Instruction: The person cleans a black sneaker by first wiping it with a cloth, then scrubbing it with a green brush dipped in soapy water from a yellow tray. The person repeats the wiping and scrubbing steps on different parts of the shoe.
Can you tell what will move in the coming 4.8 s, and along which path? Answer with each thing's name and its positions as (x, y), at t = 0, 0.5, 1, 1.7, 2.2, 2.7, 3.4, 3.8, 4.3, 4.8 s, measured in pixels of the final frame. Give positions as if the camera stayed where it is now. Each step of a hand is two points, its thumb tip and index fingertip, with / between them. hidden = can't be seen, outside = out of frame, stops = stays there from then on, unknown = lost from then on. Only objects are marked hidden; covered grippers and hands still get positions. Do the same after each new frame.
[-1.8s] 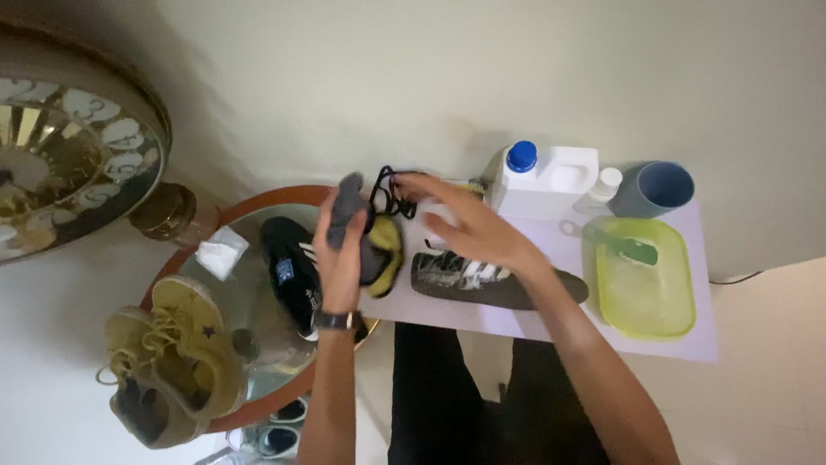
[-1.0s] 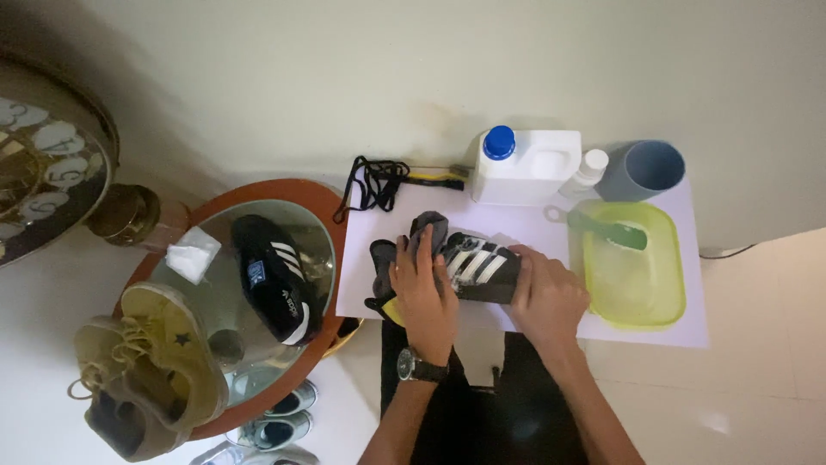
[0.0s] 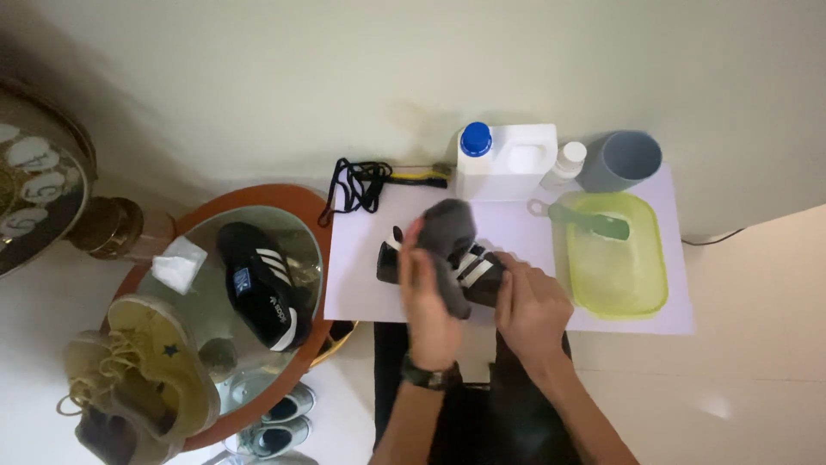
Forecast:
black sneaker with white stripes: (474, 274) (463, 273) (471, 272) (460, 274) (460, 272) (461, 272) (474, 276) (465, 283) (468, 269) (462, 253)
gray and yellow cloth: (447, 245) (401, 228) (445, 242) (383, 229) (472, 246) (459, 203) (441, 255) (467, 256) (449, 242) (433, 268)
left hand: (412, 247)/(412, 217) (381, 255)/(361, 214) (412, 259)/(408, 239) (313, 243)/(322, 213) (507, 241)/(490, 217) (407, 190)/(416, 185) (389, 200)/(433, 186) (465, 271)/(477, 213) (443, 243)/(453, 216) (428, 278)/(430, 250)
right hand: (510, 270)/(497, 255) (504, 269)/(495, 254) (502, 276)/(492, 262) (497, 272)/(492, 259) (500, 275)/(497, 265) (501, 273)/(493, 257) (476, 247)/(482, 200) (500, 264)/(472, 250) (479, 296)/(491, 224) (478, 297)/(489, 223)

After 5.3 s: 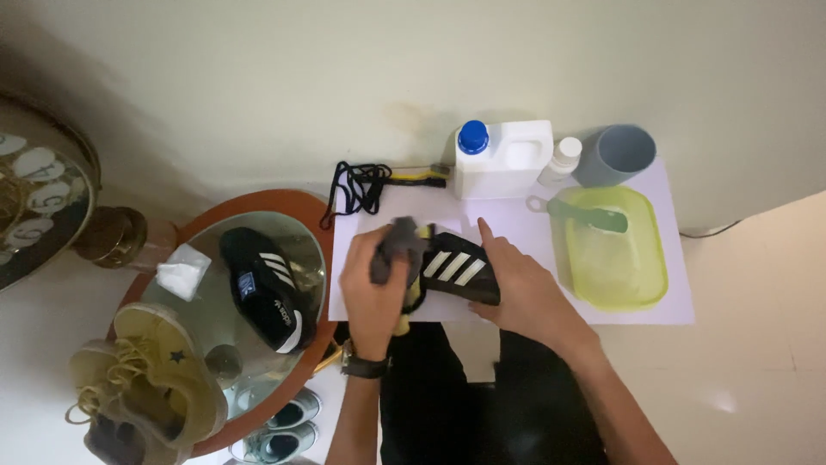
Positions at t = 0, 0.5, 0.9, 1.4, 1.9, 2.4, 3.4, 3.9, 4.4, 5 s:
gray and yellow cloth: (403, 258) (448, 272) (438, 267) (444, 283) (443, 263) (429, 288) (443, 290) (432, 245) (469, 283) (376, 253)
left hand: (396, 251)/(397, 230) (443, 282)/(450, 261) (435, 276)/(433, 258) (443, 289)/(449, 276) (440, 270)/(445, 249) (420, 289)/(425, 283) (441, 288)/(440, 297) (430, 255)/(423, 240) (469, 292)/(467, 288) (381, 245)/(358, 219)
right hand: (477, 313)/(483, 222) (473, 299)/(498, 205) (470, 311)/(484, 215) (472, 313)/(485, 215) (473, 311)/(472, 240) (465, 304)/(469, 231) (467, 308)/(470, 234) (467, 307)/(475, 238) (462, 314)/(462, 256) (495, 301)/(490, 233)

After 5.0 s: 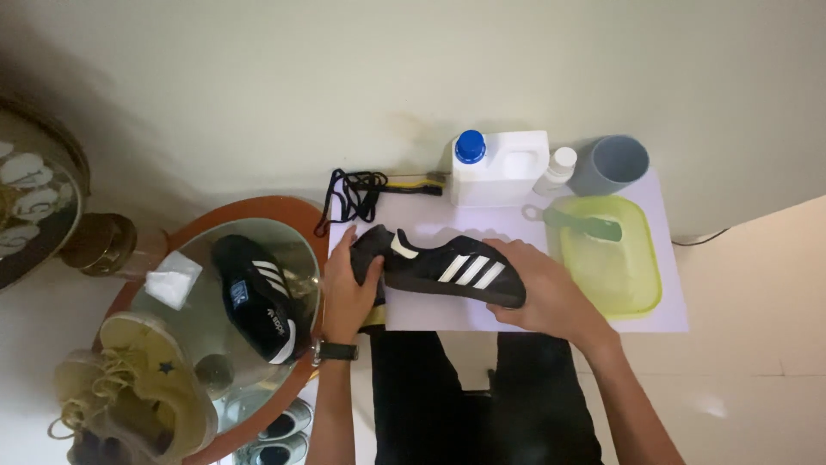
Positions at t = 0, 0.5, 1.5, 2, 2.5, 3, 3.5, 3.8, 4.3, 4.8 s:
black sneaker with white stripes: (469, 270) (475, 263) (572, 267) stops
gray and yellow cloth: (370, 262) (375, 257) (357, 281) stops
green brush: hidden hidden (600, 229) (617, 250) (596, 264) (595, 255) (603, 234) (600, 227) (588, 232) (593, 232)
left hand: (376, 255)/(353, 228) (385, 249)/(382, 222) (575, 218)/(570, 212) (599, 220)/(603, 223) (569, 239)/(582, 238) (572, 233)/(581, 230) (560, 211)/(567, 212) (555, 209)/(566, 211) (545, 208)/(559, 211) (552, 210)/(565, 211)
right hand: (491, 311)/(485, 243) (502, 297)/(494, 242) (654, 273)/(652, 235) (667, 274)/(678, 235) (673, 274)/(678, 237) (670, 275)/(674, 238) (675, 276)/(670, 236) (669, 274)/(656, 236) stops

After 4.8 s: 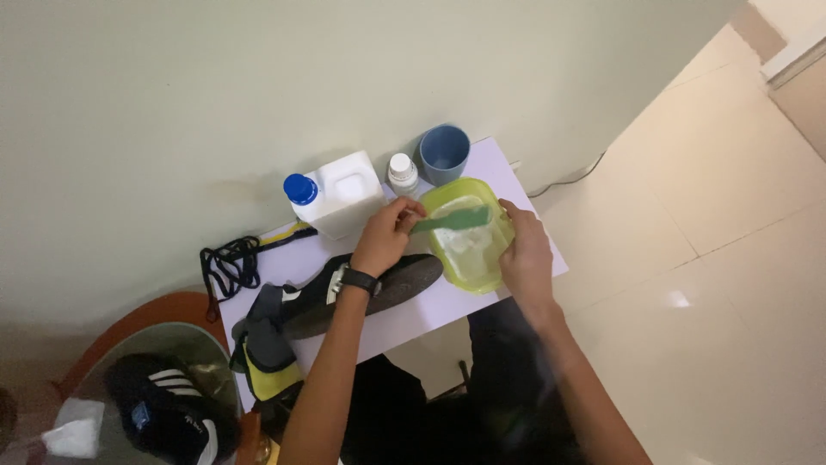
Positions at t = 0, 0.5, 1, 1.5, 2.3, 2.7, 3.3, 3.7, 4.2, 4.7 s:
black sneaker with white stripes: (368, 293) (368, 293) (368, 293) (328, 294) (318, 302) (316, 303) (320, 305) (315, 309) (313, 312) (310, 316)
green brush: (444, 222) (445, 229) (413, 218) (331, 303) (354, 288) (351, 306) (358, 283) (347, 306) (358, 292) (349, 294)
left hand: (411, 212)/(425, 208) (411, 213)/(423, 207) (367, 226)/(390, 219) (322, 332)/(320, 319) (357, 310)/(354, 306) (347, 333)/(347, 329) (353, 301)/(352, 296) (343, 328)/(340, 321) (353, 312)/(351, 306) (339, 311)/(341, 304)
right hand: (521, 230)/(502, 201) (522, 230)/(501, 202) (500, 240)/(479, 215) (373, 306)/(372, 254) (379, 316)/(374, 259) (379, 313)/(372, 259) (384, 314)/(376, 263) (382, 323)/(378, 258) (381, 317)/(375, 271) (383, 320)/(369, 294)

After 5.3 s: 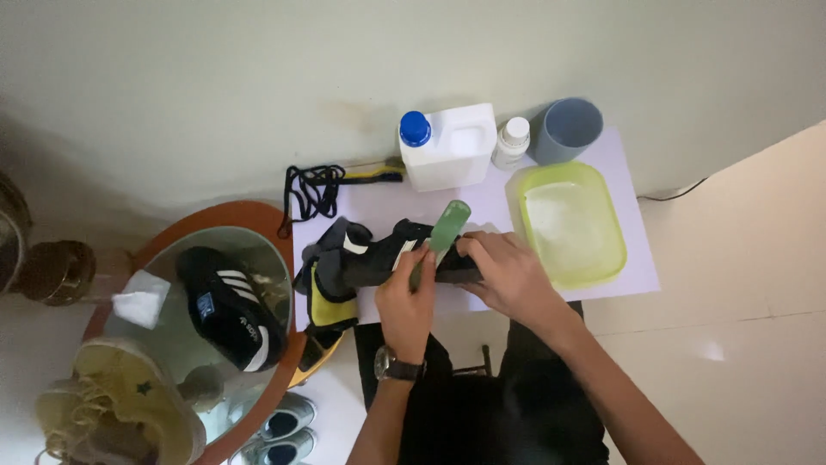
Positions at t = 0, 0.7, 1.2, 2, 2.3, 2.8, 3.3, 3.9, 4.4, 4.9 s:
green brush: (441, 238) (412, 283) (413, 278) (434, 241) (407, 288) (408, 287) (410, 285) (406, 287) (407, 280) (401, 283)
left hand: (427, 253)/(429, 247) (403, 313)/(399, 305) (403, 306)/(400, 299) (421, 257)/(421, 253) (395, 309)/(395, 309) (397, 307)/(396, 312) (397, 310)/(395, 303) (393, 312)/(391, 307) (394, 304)/(392, 305) (387, 304)/(386, 303)

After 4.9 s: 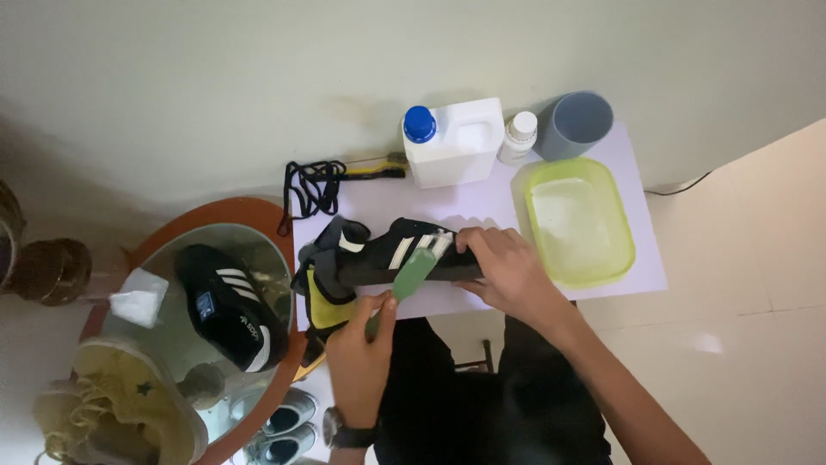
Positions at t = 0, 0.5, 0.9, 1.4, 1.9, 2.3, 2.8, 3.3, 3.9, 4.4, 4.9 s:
green brush: (407, 282) (408, 289) (408, 278) (413, 267) (425, 252) (443, 233) (442, 236) (444, 233) (441, 247) stops
left hand: (392, 304)/(392, 302) (398, 316)/(397, 309) (398, 307)/(396, 297) (401, 295)/(401, 288) (410, 268)/(409, 266) (431, 240)/(431, 244) (426, 244)/(427, 246) (433, 246)/(425, 253) (428, 261)/(421, 267) (428, 261)/(429, 265) (425, 259)/(421, 249)

